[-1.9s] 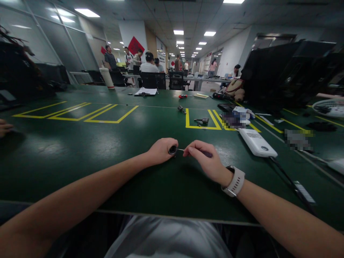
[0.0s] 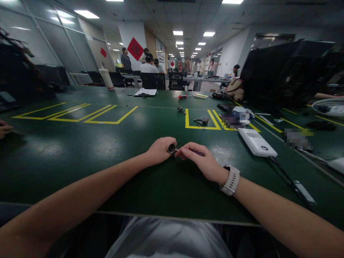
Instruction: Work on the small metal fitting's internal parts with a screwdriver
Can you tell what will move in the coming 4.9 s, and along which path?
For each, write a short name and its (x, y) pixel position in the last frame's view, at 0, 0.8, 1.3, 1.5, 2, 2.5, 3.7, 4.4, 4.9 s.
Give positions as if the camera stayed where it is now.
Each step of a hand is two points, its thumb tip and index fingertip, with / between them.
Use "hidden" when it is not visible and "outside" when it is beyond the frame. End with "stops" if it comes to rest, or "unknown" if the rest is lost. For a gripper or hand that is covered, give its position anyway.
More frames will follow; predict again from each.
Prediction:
small round metal fitting: (171, 148) (171, 150) (171, 149) (171, 148) (165, 137) (163, 135) (163, 131) (170, 138) (172, 141)
purple-handled screwdriver: (191, 151) (189, 148) (190, 150) (190, 149) (180, 160) (173, 171) (191, 147) (190, 154) (188, 156)
left hand: (175, 149)/(174, 151) (174, 150)/(174, 153) (173, 149)/(173, 151) (173, 149)/(172, 150) (170, 139)/(166, 141) (170, 137)/(165, 138) (163, 134)/(166, 126) (172, 141)/(177, 134) (174, 141)/(178, 137)
right hand: (183, 150)/(179, 156) (189, 143)/(185, 148) (190, 143)/(186, 149) (190, 143)/(188, 150) (175, 164)/(170, 158) (169, 178)/(163, 170) (181, 143)/(183, 153) (182, 152)/(178, 153) (180, 153)/(177, 153)

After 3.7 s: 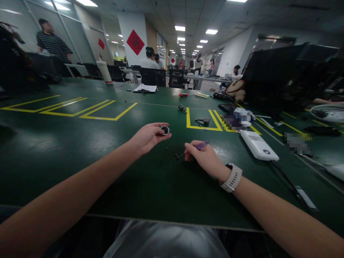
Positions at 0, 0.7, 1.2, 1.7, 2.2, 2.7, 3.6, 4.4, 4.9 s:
small round metal fitting: (165, 130) (173, 138) (174, 141) (175, 142) (167, 134) (169, 129) stops
purple-handled screwdriver: (195, 149) (194, 157) (192, 158) (189, 161) (201, 146) (195, 148) (189, 158) (196, 149) (194, 150)
left hand: (165, 134)/(168, 125) (174, 141)/(179, 134) (177, 142)/(181, 137) (176, 142)/(181, 137) (172, 137)/(171, 130) (170, 130)/(171, 126) (172, 133)/(174, 127) (171, 132)/(171, 125) (170, 132)/(170, 125)
right hand: (184, 144)/(186, 154) (185, 154)/(182, 155) (184, 155)/(180, 155) (182, 157)/(178, 157) (189, 143)/(188, 149) (185, 145)/(186, 151) (184, 160)/(176, 160) (185, 146)/(180, 153) (184, 149)/(179, 153)

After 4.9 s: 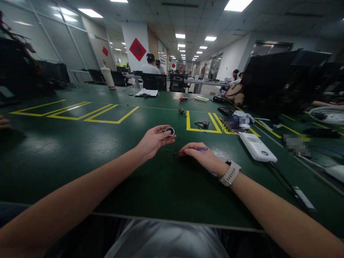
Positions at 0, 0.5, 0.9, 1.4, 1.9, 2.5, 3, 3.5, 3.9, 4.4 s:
small round metal fitting: (169, 132) (169, 132) (170, 133) (171, 134) (171, 135) (176, 140) (177, 143) stops
purple-handled screwdriver: (193, 150) (191, 153) (192, 153) (192, 155) (192, 154) (200, 149) (198, 150) (195, 152) (197, 152) (197, 150)
tiny dark internal part: (175, 153) (179, 155) (180, 156) (179, 156) (177, 150) (180, 140) hidden hidden hidden hidden
left hand: (171, 133)/(171, 128) (170, 133)/(171, 128) (171, 134)/(172, 129) (172, 135)/(172, 129) (173, 136)/(172, 130) (179, 145)/(179, 136) stops
right hand: (184, 150)/(179, 154) (186, 155)/(179, 159) (187, 156)/(180, 159) (185, 158)/(179, 158) (186, 156)/(181, 154) (190, 147)/(185, 144) (188, 148)/(183, 146) (186, 151)/(180, 148) (187, 150)/(181, 146) (186, 148)/(183, 146)

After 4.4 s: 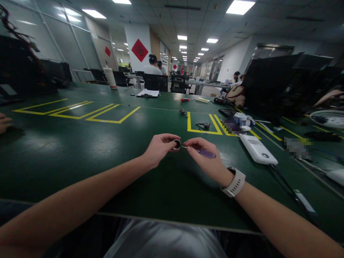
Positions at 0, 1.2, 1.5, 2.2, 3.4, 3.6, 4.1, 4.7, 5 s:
small round metal fitting: (177, 144) (177, 145) (177, 146) (176, 143) (174, 143) (165, 128) (165, 124) (166, 127) (168, 130)
purple-handled screwdriver: (199, 151) (200, 149) (201, 148) (193, 158) (192, 158) (188, 151) (183, 152) (181, 148) (185, 155)
left hand: (180, 144)/(182, 139) (179, 146)/(181, 139) (180, 147)/(182, 139) (178, 144)/(179, 137) (177, 140)/(178, 137) (167, 131)/(167, 124) (165, 126)/(166, 122) (167, 129)/(167, 123) (169, 132)/(170, 125)
right hand: (188, 149)/(185, 147) (189, 148)/(187, 149) (189, 147)/(188, 147) (185, 156)/(180, 154) (185, 155)/(181, 153) (180, 150)/(179, 151) (177, 153)/(175, 153) (176, 153)/(173, 156) (178, 156)/(174, 157)

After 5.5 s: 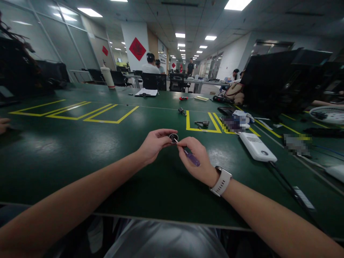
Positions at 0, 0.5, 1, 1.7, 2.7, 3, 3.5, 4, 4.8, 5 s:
small round metal fitting: (174, 138) (174, 139) (172, 141) (159, 130) (168, 144) (168, 145) (170, 147) (167, 142) stops
purple-handled screwdriver: (187, 153) (184, 157) (184, 158) (192, 145) (186, 152) (185, 147) (186, 147) (185, 146) (189, 148) (187, 149)
left hand: (174, 141)/(178, 132) (175, 139)/(179, 133) (174, 139)/(179, 135) (164, 134)/(164, 125) (175, 147)/(171, 147) (174, 146)/(171, 147) (171, 148)/(171, 149) (166, 144)/(168, 145) (170, 146)/(170, 146) (171, 146)/(170, 145)
right hand: (181, 150)/(176, 148) (179, 154)/(173, 152) (178, 155)/(172, 153) (183, 143)/(182, 144) (178, 150)/(174, 155) (184, 144)/(179, 148) (185, 143)/(180, 147) (186, 141)/(182, 146) (184, 144)/(180, 151) (182, 147)/(180, 155)

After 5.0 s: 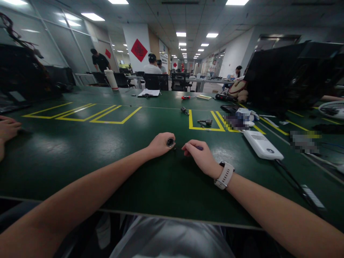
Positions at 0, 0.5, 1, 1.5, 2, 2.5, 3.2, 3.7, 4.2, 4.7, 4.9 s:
right hand: (185, 145)/(183, 153) (184, 144)/(180, 150) (183, 144)/(181, 152) (187, 139)/(183, 145) (186, 139)/(182, 143) (182, 142)/(179, 148) (183, 141)/(180, 146) (187, 138)/(183, 143) (189, 138)/(185, 144) (187, 138)/(184, 144) (184, 140)/(181, 145)

